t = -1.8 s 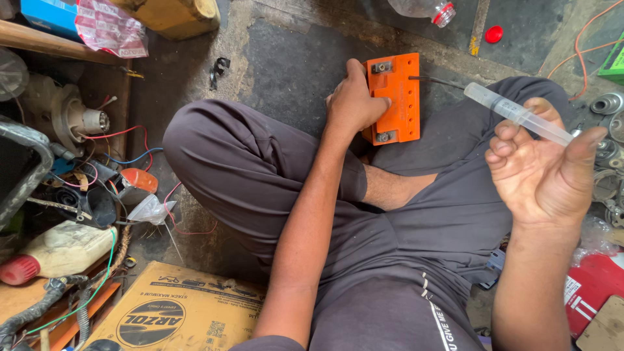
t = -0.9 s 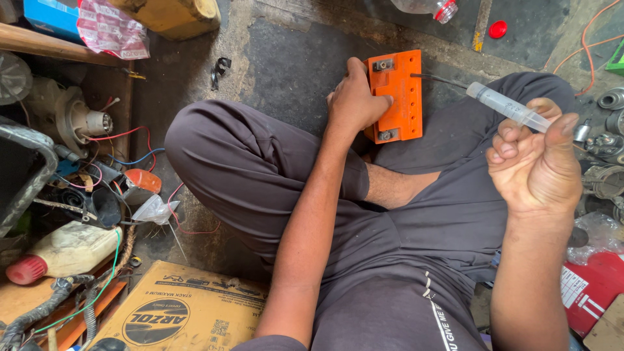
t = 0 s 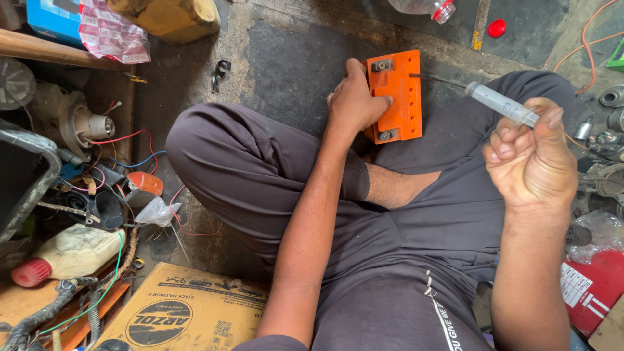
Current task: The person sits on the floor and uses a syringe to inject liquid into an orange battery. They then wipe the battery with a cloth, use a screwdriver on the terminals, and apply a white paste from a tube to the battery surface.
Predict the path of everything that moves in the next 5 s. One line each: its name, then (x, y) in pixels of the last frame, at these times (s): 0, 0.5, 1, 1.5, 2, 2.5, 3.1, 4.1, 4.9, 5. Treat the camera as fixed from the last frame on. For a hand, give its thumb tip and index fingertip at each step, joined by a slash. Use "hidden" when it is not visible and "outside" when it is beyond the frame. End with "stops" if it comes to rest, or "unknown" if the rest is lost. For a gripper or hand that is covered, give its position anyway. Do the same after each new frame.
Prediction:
clear plastic syringe with black tube: (503, 105) (502, 108) (490, 117) (494, 100) (509, 109) (510, 112) (558, 87) (473, 47) (456, 40) (457, 38)
left hand: (388, 100)/(361, 71) (390, 99)/(362, 73) (391, 97)/(362, 70) (412, 82)/(414, 66) (419, 78)/(419, 68) (423, 83)/(424, 54) (376, 70)/(375, 50) (445, 72)/(440, 54) (469, 45)/(478, 61) (469, 41)/(480, 53)
right hand: (559, 123)/(534, 122) (550, 125)/(533, 127) (531, 131)/(520, 135) (530, 112)/(524, 116) (545, 122)/(536, 127) (551, 130)/(541, 134) (601, 123)/(578, 121) (502, 60)/(493, 59) (482, 57)/(483, 54) (480, 56)/(488, 53)

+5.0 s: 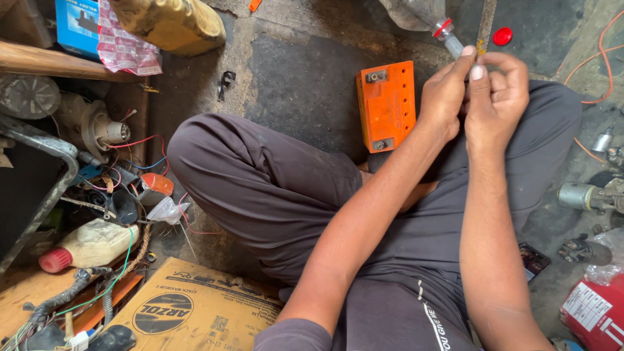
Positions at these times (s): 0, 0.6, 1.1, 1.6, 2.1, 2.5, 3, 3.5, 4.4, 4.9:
clear plastic syringe with black tube: (455, 48) (456, 50) (456, 52) (456, 54) (457, 55) (458, 57) (458, 59) (459, 59) (462, 64) (463, 65)
left hand: (469, 50)/(483, 62) (463, 50)/(476, 52) (463, 48)/(473, 50) (461, 50)/(471, 53) stops
right hand: (477, 67)/(486, 63) (473, 68)/(487, 71) (473, 72)/(491, 71) (477, 77)/(494, 75) (480, 81)/(496, 80) (484, 86)/(497, 88) (488, 92)/(503, 93) (490, 95)/(506, 99) (494, 104)/(509, 107) (494, 104)/(511, 108)

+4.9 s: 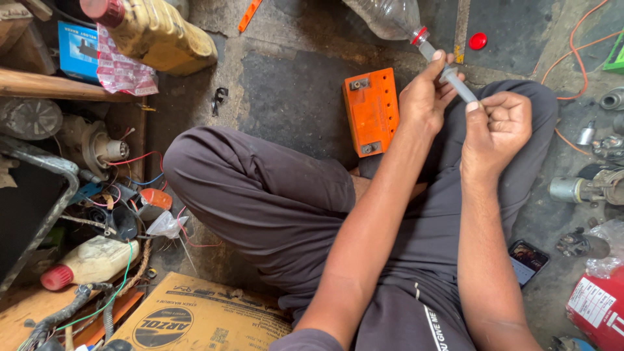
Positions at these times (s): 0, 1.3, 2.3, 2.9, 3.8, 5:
clear plastic syringe with black tube: (443, 67) (456, 66) (501, 98) (480, 128) (474, 110) (488, 83)
left hand: (439, 56)/(449, 59) (448, 54)/(456, 78) (345, 84)/(342, 75) (386, 84)/(377, 61) (388, 77)/(381, 65) (388, 90)/(348, 44)
right hand: (473, 102)/(489, 104) (523, 107)/(468, 64) (593, 161)/(523, 114) (594, 190)/(505, 144) (562, 180)/(509, 135) (558, 120)/(525, 107)

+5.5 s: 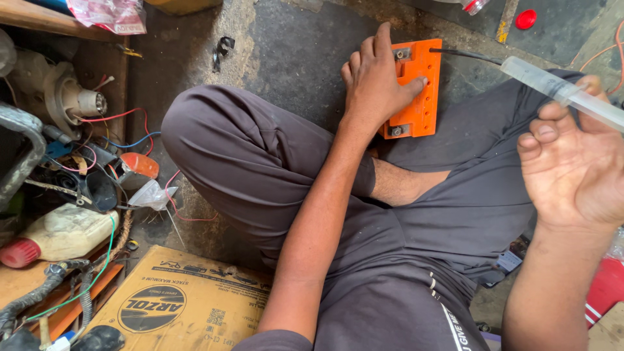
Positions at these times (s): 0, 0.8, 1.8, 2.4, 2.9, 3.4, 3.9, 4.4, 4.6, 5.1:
clear plastic syringe with black tube: (548, 84) (543, 86) (541, 91) (536, 94) (532, 98) (542, 83) (551, 89) (572, 94) (579, 93) (567, 97)
orange battery: (411, 90) (411, 88) (412, 90) (412, 90) (414, 89) (427, 88) (433, 87) (424, 82) (417, 86) (436, 75)
left hand: (421, 84)/(382, 24) (416, 90)/(376, 47) (417, 91)/(380, 52) (418, 92)/(381, 53) (418, 91)/(381, 50) (438, 70)/(439, 29) (452, 55)/(458, 43) (418, 62)/(399, 6) (422, 75)/(385, 36) (461, 114)/(407, 46)
right hand: outside/(582, 114) outside/(576, 123) (613, 129)/(573, 127) (594, 122)/(568, 127) (581, 127)/(563, 127) (590, 103)/(577, 107) (589, 110)/(577, 103) outside/(610, 127) outside/(609, 128) (613, 127)/(592, 121)

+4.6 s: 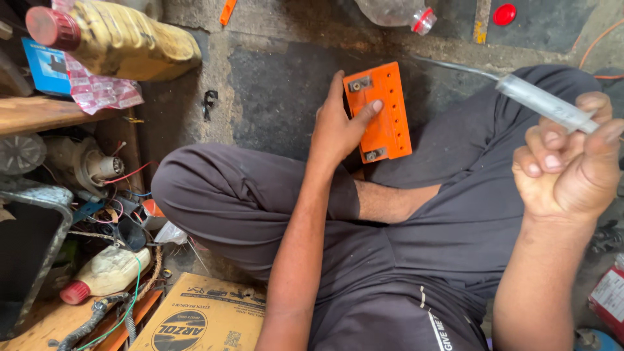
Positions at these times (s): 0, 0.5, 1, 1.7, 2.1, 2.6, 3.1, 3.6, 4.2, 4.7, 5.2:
clear plastic syringe with black tube: (543, 103) (546, 99) (559, 92) (553, 91) (553, 92) (552, 93) (551, 95) (464, 49) (444, 39) (445, 46) (448, 48)
orange battery: (378, 113) (387, 105) (390, 96) (388, 101) (380, 103) (379, 103) (364, 111) stops
left hand: (377, 105)/(339, 71) (422, 138)/(353, 84) (390, 140)/(360, 65) (386, 145)/(363, 71) (335, 126)/(331, 103) (367, 152)/(333, 103) (420, 145)/(404, 123) (449, 60)/(471, 61) (447, 37)/(468, 32) (445, 39)/(462, 36) (446, 39)/(462, 37)
right hand: (609, 144)/(582, 139) (603, 128)/(578, 123) (606, 125)/(589, 111) (598, 124)/(582, 111) (583, 113)/(575, 133) (577, 107)/(571, 125) (600, 132)/(576, 122) (497, 67)/(493, 58) (466, 59)/(484, 63) (479, 73)/(497, 79) (495, 92)/(514, 94)

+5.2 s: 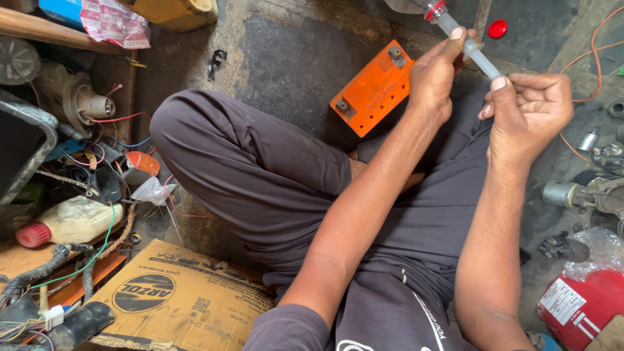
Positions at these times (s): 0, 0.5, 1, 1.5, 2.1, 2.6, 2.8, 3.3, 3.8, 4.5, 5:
clear plastic syringe with black tube: (463, 40) (471, 34) (473, 38) (515, 48) (536, 63) (522, 148) (479, 175) (468, 171) (430, 161) (411, 156) (413, 157)
left hand: (461, 34)/(475, 37) (465, 28)/(481, 33) (440, 45)/(467, 58) (302, 38)/(325, 38) (304, 47)/(329, 47) (308, 83)/(312, 74) (318, 114)/(312, 102) (362, 145)/(346, 120) (365, 136)/(357, 128) (371, 141)/(352, 113) (368, 137)/(351, 113)
right hand: (501, 82)/(517, 86) (535, 78)/(512, 51) (561, 74)/(493, 45) (607, 104)/(534, 65) outside/(555, 89) outside/(556, 174) (601, 239)/(506, 195) (579, 234)/(496, 196) (515, 231)/(462, 178) (489, 220)/(444, 171) (491, 211)/(445, 169)

